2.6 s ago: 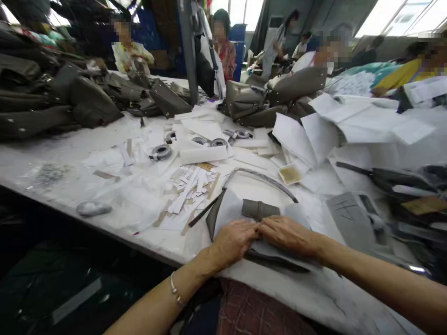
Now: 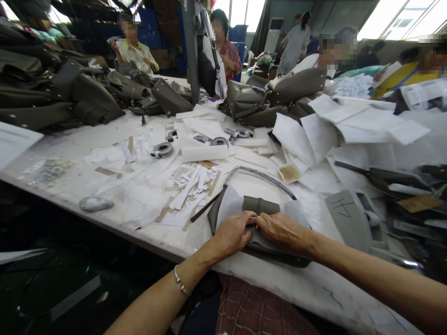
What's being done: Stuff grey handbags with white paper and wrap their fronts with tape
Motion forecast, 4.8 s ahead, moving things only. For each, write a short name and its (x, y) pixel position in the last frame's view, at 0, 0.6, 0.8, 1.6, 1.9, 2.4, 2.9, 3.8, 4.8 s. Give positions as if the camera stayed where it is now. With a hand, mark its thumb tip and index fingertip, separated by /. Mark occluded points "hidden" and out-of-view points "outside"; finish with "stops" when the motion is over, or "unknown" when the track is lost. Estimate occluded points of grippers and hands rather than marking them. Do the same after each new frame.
left hand: (248, 234)/(256, 216) (249, 230)/(263, 222) (253, 231)/(265, 225) (257, 234)/(264, 231) (256, 233)/(263, 233) (259, 219)/(256, 223) (259, 224)/(256, 229) (261, 225)/(257, 231) (253, 238)/(257, 240)
right hand: (264, 225)/(260, 227) (267, 214)/(266, 217) (272, 222)/(270, 224) (265, 224)/(265, 225) (271, 218)/(267, 222) (260, 215)/(266, 214) (266, 223)/(270, 219) (311, 277)/(297, 264) (261, 229)/(259, 236)

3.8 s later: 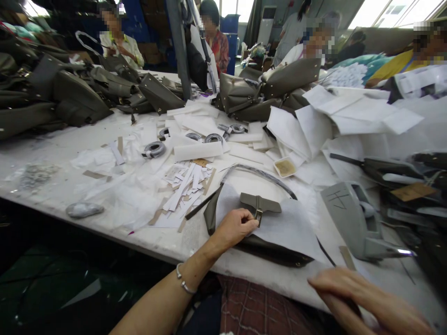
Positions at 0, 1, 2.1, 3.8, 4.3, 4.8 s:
white foam pad: hidden hidden hidden (205, 147) (258, 217) (260, 222)
left hand: (257, 223)/(254, 228) (250, 236)/(254, 238) (266, 235)/(269, 231) unknown
right hand: (308, 275)/(293, 262) (258, 226)/(255, 234) (287, 241)/(274, 227) (224, 155)/(222, 154) (275, 230)/(256, 213) (265, 241)/(257, 220)

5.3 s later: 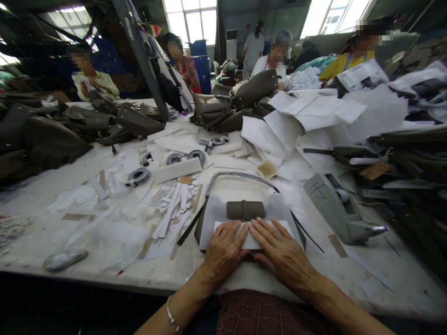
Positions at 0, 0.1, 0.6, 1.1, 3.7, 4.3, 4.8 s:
white foam pad: (251, 234) (250, 235) (248, 233) (249, 231) (259, 229) (253, 232) (253, 232)
white foam tube: hidden hidden hidden hidden (318, 301) (257, 253) (254, 254)
left hand: (253, 251)/(248, 225) (251, 251)/(249, 226) (248, 246)/(257, 237) (248, 238)/(258, 225) (257, 244)/(258, 239) (263, 248)/(265, 234) (266, 247)/(268, 233)
right hand: (258, 248)/(248, 228) (257, 247)/(249, 229) (251, 252)/(252, 228) (267, 243)/(257, 230) (363, 317)/(357, 304) (295, 253)/(302, 253) (294, 253)/(300, 259)

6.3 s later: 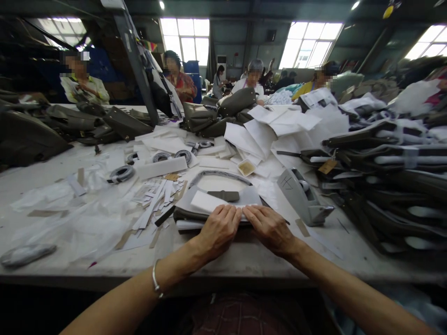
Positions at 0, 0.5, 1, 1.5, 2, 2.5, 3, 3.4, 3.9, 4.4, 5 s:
grey handbag with white liner: (222, 207) (218, 207) (221, 208) (221, 206) (220, 206) (220, 214) (220, 216) stops
white foam pad: (223, 207) (222, 210) (226, 213) (224, 211) (222, 211) (222, 220) stops
small tray of gold pins: (246, 167) (246, 167) (244, 166) (221, 161) (216, 160) stops
translucent tape strip: hidden hidden hidden hidden hidden (270, 186) (272, 198) (285, 193) (273, 248) (245, 235) (246, 230)
left hand: (236, 222)/(241, 211) (235, 226)/(241, 215) (233, 226)/(241, 216) (232, 225)/(241, 216) (233, 224)/(240, 217) (233, 237)/(241, 226) (235, 239)/(242, 227) (235, 240)/(242, 228) (235, 240)/(242, 229) (234, 242)/(240, 232) (235, 242)/(247, 229)
right hand: (251, 220)/(243, 211) (249, 224)/(242, 218) (249, 170)/(242, 168) (220, 168)/(218, 166) (215, 166)/(215, 163) (267, 176)/(270, 179) (274, 197)/(273, 201) (291, 194)/(291, 196) (228, 305)/(239, 310) (241, 194)/(242, 198) (238, 186)/(238, 186)

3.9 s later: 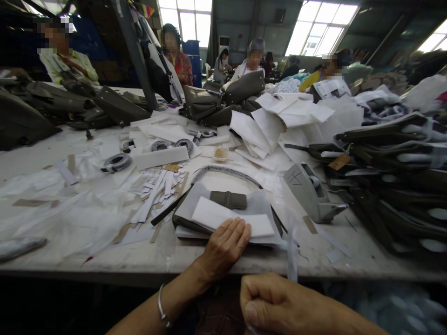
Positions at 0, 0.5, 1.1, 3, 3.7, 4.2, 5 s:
grey handbag with white liner: (226, 214) (227, 215) (226, 214) (217, 202) (224, 210) stops
white foam pad: (232, 220) (232, 221) (232, 219) (218, 203) (229, 215) stops
translucent tape strip: (292, 253) (254, 233) (253, 227) (237, 211) (249, 234) (250, 235) (251, 239)
left hand: (243, 239)/(251, 227) (243, 240)/(248, 230) (243, 240)/(257, 228) (225, 220)/(237, 208) (242, 237)/(252, 225) (245, 242)/(254, 231) (243, 242)/(252, 230)
right hand: (245, 319)/(255, 320) (250, 190)/(250, 194) (244, 180)/(243, 180) unknown

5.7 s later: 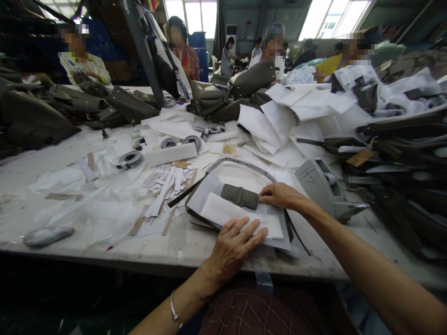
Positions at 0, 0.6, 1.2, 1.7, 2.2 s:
translucent tape strip: (263, 237) (264, 243) (270, 243) (269, 235) (266, 236)
right hand: (262, 198)/(260, 199) (283, 239)/(275, 236) (281, 272)/(267, 275) (285, 252)/(265, 254) (281, 270)/(262, 267)

